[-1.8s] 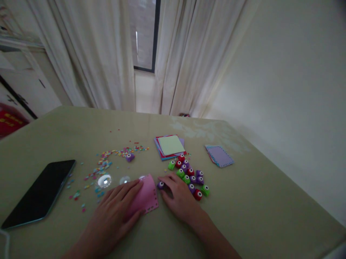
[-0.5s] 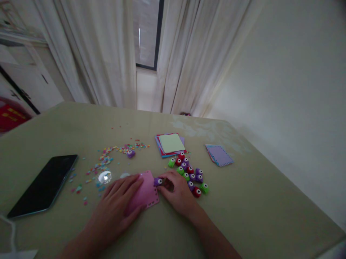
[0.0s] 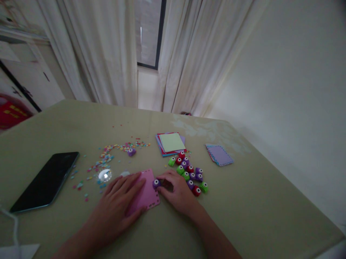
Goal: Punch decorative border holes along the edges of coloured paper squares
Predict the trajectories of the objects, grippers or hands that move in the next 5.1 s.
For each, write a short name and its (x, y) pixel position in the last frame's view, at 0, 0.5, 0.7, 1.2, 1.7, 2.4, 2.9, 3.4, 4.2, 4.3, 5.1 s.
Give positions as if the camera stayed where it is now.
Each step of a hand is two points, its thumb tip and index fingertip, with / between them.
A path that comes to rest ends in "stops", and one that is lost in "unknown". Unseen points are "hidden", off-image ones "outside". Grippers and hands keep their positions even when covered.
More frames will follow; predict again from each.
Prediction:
pink paper square: (145, 192) (145, 193) (145, 193) (145, 192) (144, 193) (135, 199) (135, 199) (135, 199) (139, 206) (140, 205) (144, 201)
purple craft punch: (157, 183) (155, 184) (155, 184) (155, 182) (155, 183) hidden hidden hidden (173, 168) stops
purple craft punch: (132, 152) (132, 152) (132, 152) (132, 152) (132, 152) (132, 152) (132, 152) (132, 152) (133, 155) (142, 159) (159, 184)
left hand: (143, 204)/(146, 179) (142, 206)/(147, 181) (142, 205)/(147, 181) (143, 204)/(147, 179) (144, 203)/(148, 179) (160, 170)/(165, 159) (178, 160)/(182, 160) (158, 159)/(168, 156) (146, 212)/(150, 184) stops
right hand: (157, 188)/(154, 180) (160, 187)/(154, 179) (160, 186)/(154, 180) (157, 185)/(156, 175) (155, 185)/(154, 180) (153, 177)/(157, 177) unknown

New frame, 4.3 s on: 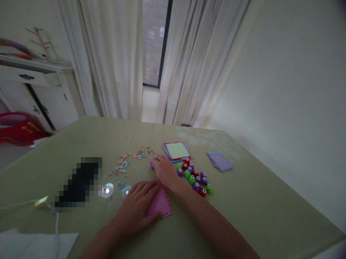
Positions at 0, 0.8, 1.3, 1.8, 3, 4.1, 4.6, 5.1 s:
pink paper square: (157, 201) (159, 199) (159, 199) (156, 200) hidden (152, 196) (152, 196) (153, 204)
purple craft punch: (152, 165) (169, 186) (168, 187) (168, 189) (167, 191) hidden hidden hidden
right hand: (153, 166)/(149, 165) (171, 191)/(167, 183) (171, 193)/(167, 183) (170, 193)/(166, 185) (170, 195)/(164, 187) unknown

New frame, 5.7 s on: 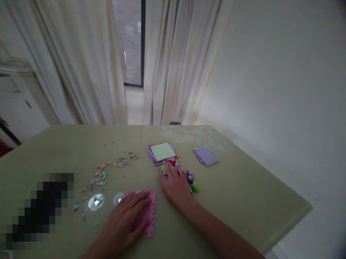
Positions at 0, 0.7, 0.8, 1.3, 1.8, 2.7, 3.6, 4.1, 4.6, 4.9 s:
pink paper square: (139, 214) (142, 219) (146, 223) (151, 224) (152, 227) (149, 222) (140, 228) stops
purple craft punch: hidden hidden hidden (174, 172) (161, 175) (149, 175) (149, 175) (149, 175) (149, 175) (140, 176)
purple craft punch: hidden hidden hidden (177, 178) (164, 181) (114, 188) stops
green craft punch: (195, 187) hidden hidden hidden hidden (172, 183) hidden hidden (173, 182) (172, 182)
purple craft punch: (190, 179) hidden hidden hidden hidden (171, 177) hidden hidden (168, 175) (161, 174)
purple craft punch: (189, 173) hidden hidden hidden hidden (171, 172) hidden hidden hidden hidden
purple craft punch: (182, 186) (182, 186) (182, 186) (182, 186) (182, 186) (182, 186) (159, 190) (158, 191) (124, 192) (124, 192)
green craft punch: (163, 170) (172, 166) (173, 166) (171, 165) (158, 167) (150, 163) stops
green craft punch: hidden hidden hidden (183, 178) (170, 181) (123, 180) stops
red craft punch: (173, 162) (173, 162) (173, 162) (176, 161) (166, 161) (132, 160) stops
left hand: (145, 219)/(151, 200) (148, 225)/(155, 200) (151, 228)/(160, 203) (153, 235)/(165, 209) (152, 242)/(163, 221) (149, 227)/(160, 203) (141, 223)/(144, 201) (140, 218)/(145, 201) (150, 206)/(155, 186) (178, 194)/(167, 167)
right hand: (162, 180)/(158, 170) (173, 187)/(172, 169) (175, 193)/(174, 173) (174, 189)/(174, 164) (161, 187)/(162, 168) (164, 194)/(165, 170) (159, 193)/(157, 188) (158, 195)/(155, 187) (159, 181)/(161, 166) (162, 158)/(156, 156)

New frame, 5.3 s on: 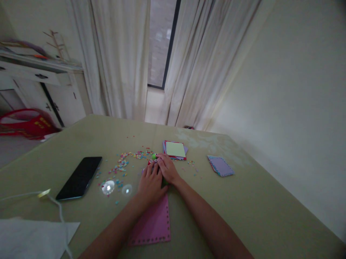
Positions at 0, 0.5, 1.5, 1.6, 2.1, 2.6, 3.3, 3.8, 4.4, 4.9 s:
pink paper square: (152, 218) (152, 218) (163, 203) stops
purple craft punch: (145, 171) (132, 170) stops
green craft punch: (170, 180) (154, 176) (178, 184) (178, 185) (177, 189) (178, 188) (176, 190) stops
purple craft punch: (166, 171) (156, 169) stops
green craft punch: (154, 156) (144, 152) stops
left hand: (166, 183)/(162, 165) (151, 190)/(150, 172) (165, 211)/(166, 189) (164, 211)/(165, 189) (166, 213)/(165, 190) (167, 213)/(166, 190) (166, 214)/(167, 189) (165, 212)/(166, 188) stops
right hand: (158, 158)/(153, 157) (159, 161)/(156, 157) (179, 188)/(177, 183) (178, 190)/(176, 184) (178, 195)/(176, 188) (178, 194)/(177, 188) (176, 196)/(173, 187) stops

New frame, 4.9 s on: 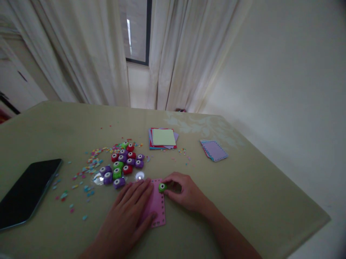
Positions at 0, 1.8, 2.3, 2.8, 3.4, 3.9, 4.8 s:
pink paper square: (150, 204) (141, 202) (141, 202) (141, 202) (143, 207) (144, 206) (147, 207)
green craft punch: (162, 188) hidden hidden hidden hidden (174, 165) (174, 165)
purple craft punch: (139, 164) (139, 164) (139, 164) (139, 164) (139, 164) (159, 172) (159, 186)
left hand: (153, 210)/(155, 185) (196, 169)/(197, 159) (184, 161)/(188, 159) (172, 163)/(176, 159) (149, 210)/(155, 189) (147, 212)/(152, 189) (150, 217)/(154, 187)
right hand: (164, 193)/(160, 185) (155, 175)/(157, 179) (146, 175)/(147, 175) (158, 179)/(162, 177) (167, 162)/(166, 159) (160, 175)/(156, 174) (161, 191)/(158, 183)

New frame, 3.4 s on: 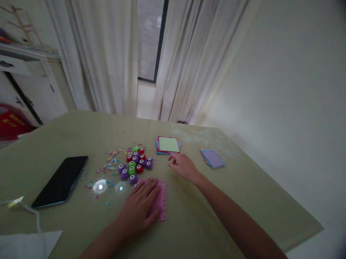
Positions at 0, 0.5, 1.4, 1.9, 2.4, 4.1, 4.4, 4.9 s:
purple craft punch: (149, 165) (165, 173) (165, 184) (164, 183) (164, 183) hidden (170, 176) (171, 171)
left hand: (156, 204)/(162, 186) (155, 206)/(159, 186) (157, 209)/(161, 183) (157, 209)/(161, 183) (157, 208)/(161, 182) (174, 166)/(177, 162) (158, 201)/(158, 183) (159, 208)/(159, 183)
right hand: (172, 164)/(171, 162) (165, 175)/(162, 174) (166, 188)/(164, 181) (166, 186)/(162, 181) (167, 187)/(163, 181) (162, 180)/(166, 183) (167, 174)/(172, 174) (154, 165)/(149, 162)

